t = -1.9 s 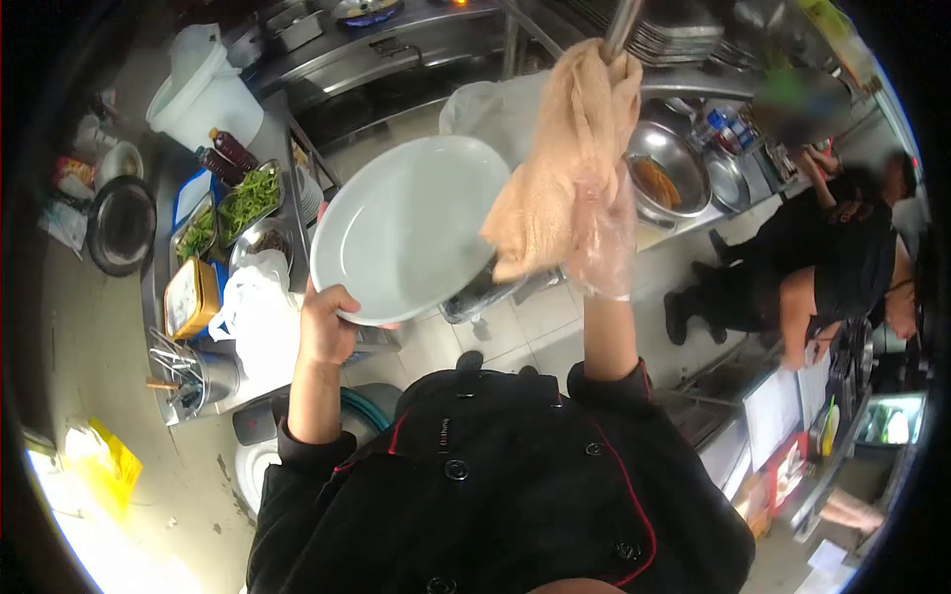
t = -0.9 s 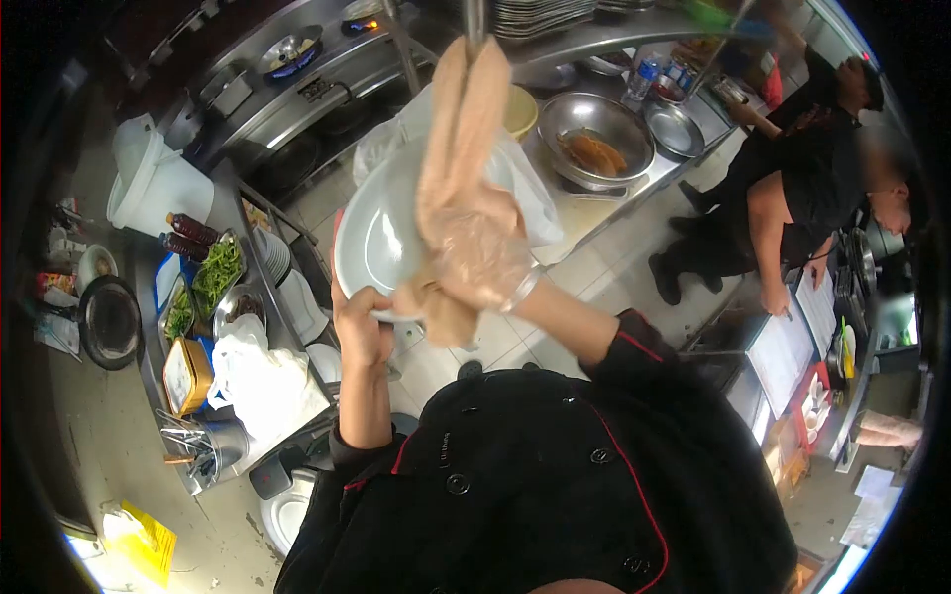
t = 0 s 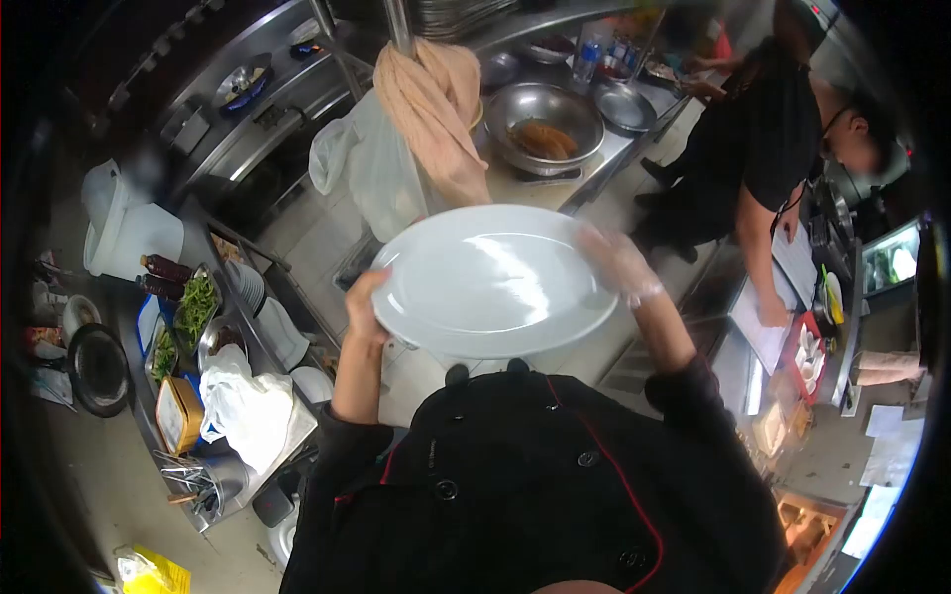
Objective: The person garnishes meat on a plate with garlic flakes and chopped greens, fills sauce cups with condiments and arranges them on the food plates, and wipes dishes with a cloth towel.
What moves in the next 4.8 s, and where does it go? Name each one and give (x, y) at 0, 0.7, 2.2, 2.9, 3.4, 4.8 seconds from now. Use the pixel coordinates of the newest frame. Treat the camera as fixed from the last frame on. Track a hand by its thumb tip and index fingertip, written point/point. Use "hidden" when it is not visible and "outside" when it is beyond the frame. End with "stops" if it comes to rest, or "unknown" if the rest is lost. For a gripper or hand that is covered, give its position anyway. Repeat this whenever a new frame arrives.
white oval plate: (495, 281) (569, 234) (437, 124) (385, 384) (327, 295) (450, 263)
peach cloth towel: (434, 116) (465, 126) (464, 257) (479, 153) stops
left hand: (371, 275)/(404, 262) (472, 198)/(489, 197) (484, 263)/(485, 249) (308, 326)/(357, 349) (239, 330)/(265, 324) (284, 272)/(303, 252)
right hand: (581, 231)/(575, 238) (663, 261)/(654, 258) (579, 149)/(577, 131) (457, 374)/(423, 381) (426, 202)/(443, 172) (498, 262)/(482, 247)

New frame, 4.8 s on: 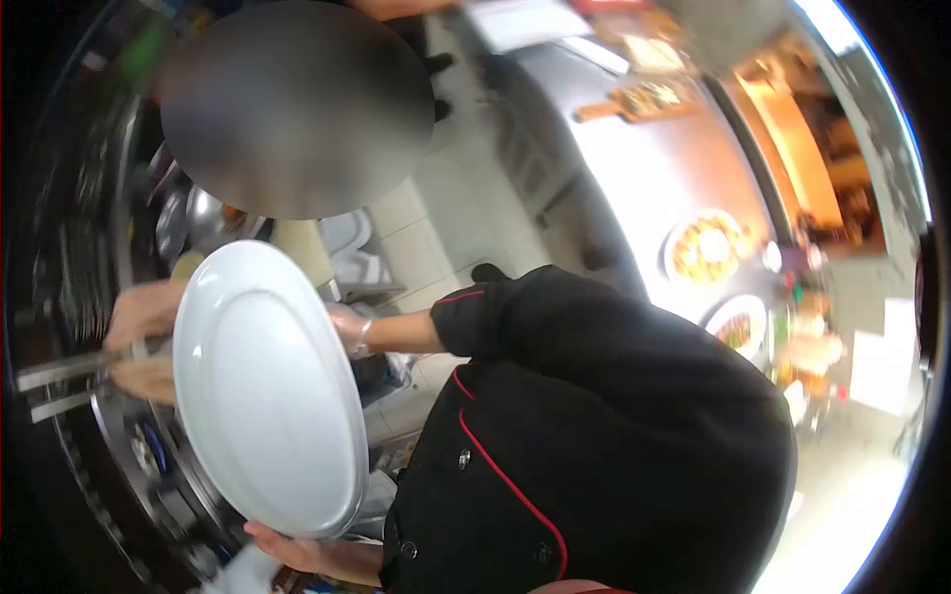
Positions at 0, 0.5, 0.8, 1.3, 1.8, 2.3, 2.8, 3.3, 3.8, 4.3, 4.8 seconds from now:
white oval plate: (270, 389) (611, 186) (682, 171) (671, 175) stops
left hand: (249, 527)/(246, 498) (613, 179)/(588, 196) (695, 179)/(681, 175) (674, 213)/(671, 207) (551, 216)/(541, 222) (501, 249)/(500, 245) (498, 252)/(500, 250) (499, 257)/(499, 251) (506, 255)/(502, 251) stops
right hand: (306, 316)/(294, 321) (625, 231)/(617, 235) (645, 268)/(638, 269) (644, 245)/(640, 248) (642, 229)/(640, 234) (652, 207)/(638, 211) (652, 242)/(638, 245) (650, 237)/(635, 242) (641, 262)/(638, 263) (647, 254)/(642, 250) (652, 242)/(647, 242)

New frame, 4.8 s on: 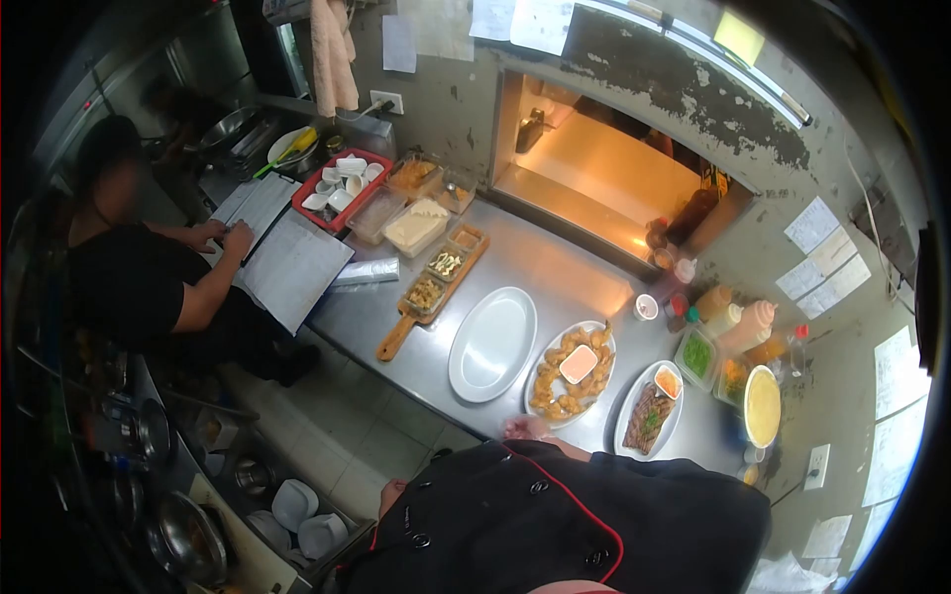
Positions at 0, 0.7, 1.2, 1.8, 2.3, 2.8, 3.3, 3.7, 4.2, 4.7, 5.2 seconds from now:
left hand: (412, 486)/(405, 485) (408, 494)/(406, 487) (407, 487)/(406, 483) (400, 488)/(398, 483) (394, 495)/(388, 485) (390, 497)/(388, 488) (401, 507)/(400, 497) (415, 526)/(404, 518) outside unknown
right hand: (513, 417)/(507, 422) (466, 406)/(466, 412) (467, 415)/(467, 417) (475, 394)/(484, 398) (452, 391)/(461, 393) (429, 437)/(434, 436) (430, 448)/(428, 449) (434, 465)/(440, 464) (417, 485)/(420, 484) (360, 530)/(359, 528) (335, 591)/(336, 592)

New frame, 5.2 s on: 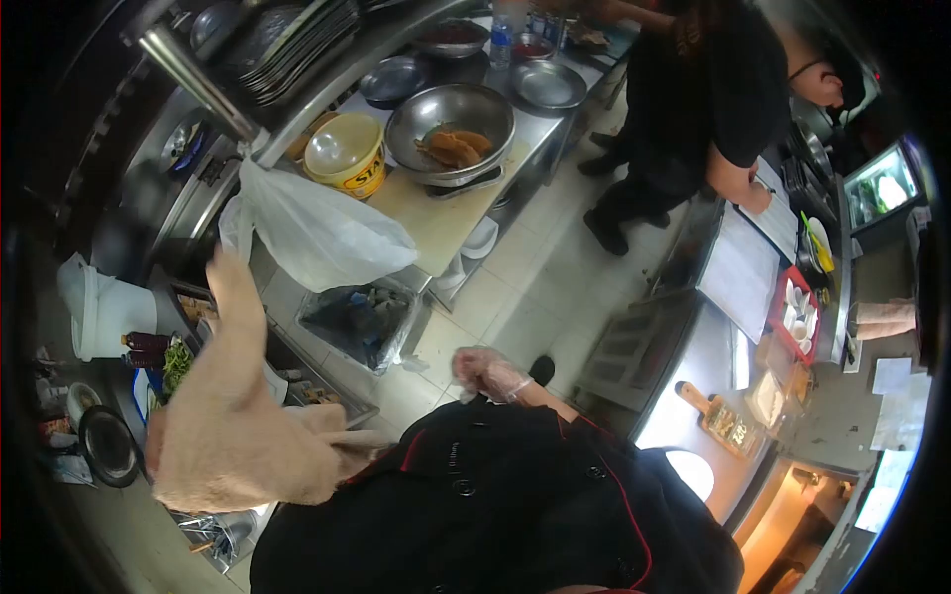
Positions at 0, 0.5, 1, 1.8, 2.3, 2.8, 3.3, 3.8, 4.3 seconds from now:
peach cloth towel: (238, 423) (550, 343) (548, 379) (501, 414) (515, 405) (570, 320) (588, 252) (663, 372) (598, 473)
white curved-rim bowl: (449, 273) (449, 273) (449, 273) (434, 261) (440, 253) (496, 251) (640, 263) (601, 369) (543, 417)
white curved-rim bowl: hidden hidden hidden hidden (443, 255) (498, 254) (640, 274) (603, 373) (539, 414)
left hand: (233, 461)/(239, 438) (540, 309)/(539, 295) (487, 291)/(483, 294) (453, 271)/(443, 274) (437, 248)/(431, 258) (487, 247)/(479, 250) (623, 291)/(616, 282) (559, 379)/(572, 378) (525, 367)/(545, 375)
right hand: (465, 368)/(462, 368) (539, 337)/(529, 321) (568, 356)/(557, 349) (536, 355)/(526, 350) (561, 352)/(552, 348) (564, 320)/(567, 312) (647, 246)/(636, 238) (624, 410)/(624, 343) (598, 483)/(633, 462)

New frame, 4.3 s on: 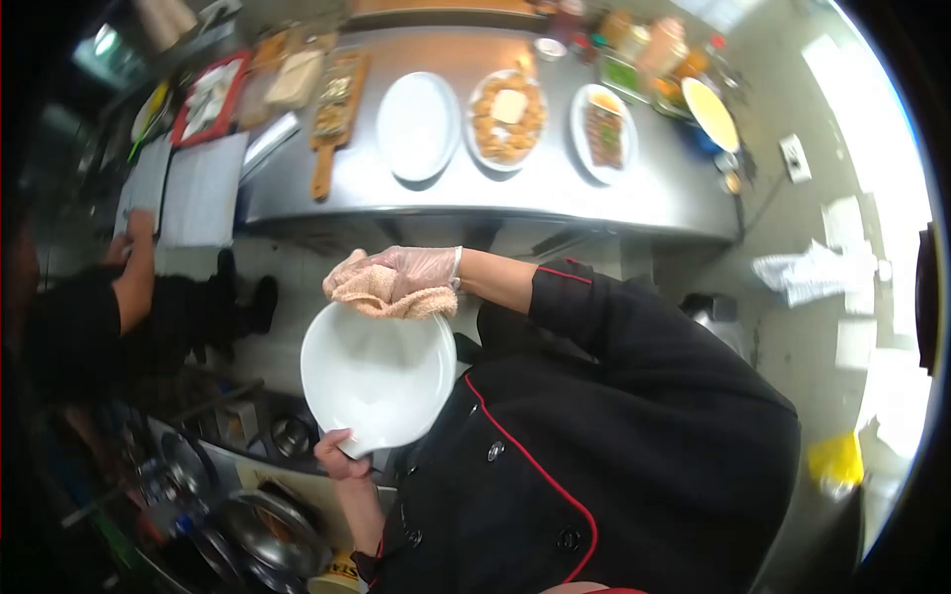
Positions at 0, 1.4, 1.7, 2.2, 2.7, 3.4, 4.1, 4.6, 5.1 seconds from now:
peach cloth towel: (389, 291) (623, 275) (621, 240) (673, 247) (677, 236) (676, 197) (645, 242) (642, 254) (686, 273)
white curved-rim bowl: (377, 373) (721, 220) (710, 212) (692, 184) (696, 170) (675, 145) (740, 94) stops
white curved-rim bowl: (377, 377) (734, 214) (722, 207) (705, 175) (710, 156) (683, 123) (760, 123) (755, 139) (713, 123)
left hand: (341, 432)/(342, 396) (664, 246)/(673, 226) (660, 240)/(664, 221) (654, 212)/(653, 205) (663, 191)/(650, 173) (613, 131)/(623, 141) (698, 154)/(690, 151) (695, 163)/(686, 161) (660, 122)/(655, 122)
right hand: (380, 317)/(339, 292) (692, 264)/(690, 240) (674, 220)/(676, 211) (681, 222)/(697, 222) (679, 211)/(689, 210) (685, 176)/(692, 176) (687, 174)/(687, 166) (685, 192)/(683, 176) (731, 239)/(739, 236)

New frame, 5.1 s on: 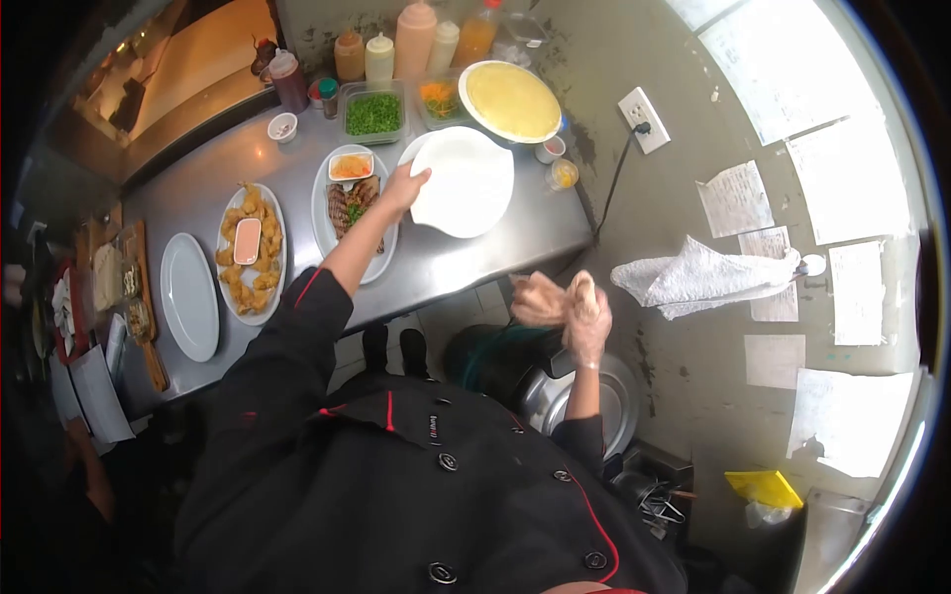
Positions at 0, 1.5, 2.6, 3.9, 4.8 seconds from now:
peach cloth towel: (553, 300) (337, 425) outside outside outside
left hand: (431, 168)/(432, 164) (336, 460)/(322, 446) unknown
right hand: (568, 298)/(583, 284) (349, 419)/(341, 420) unknown

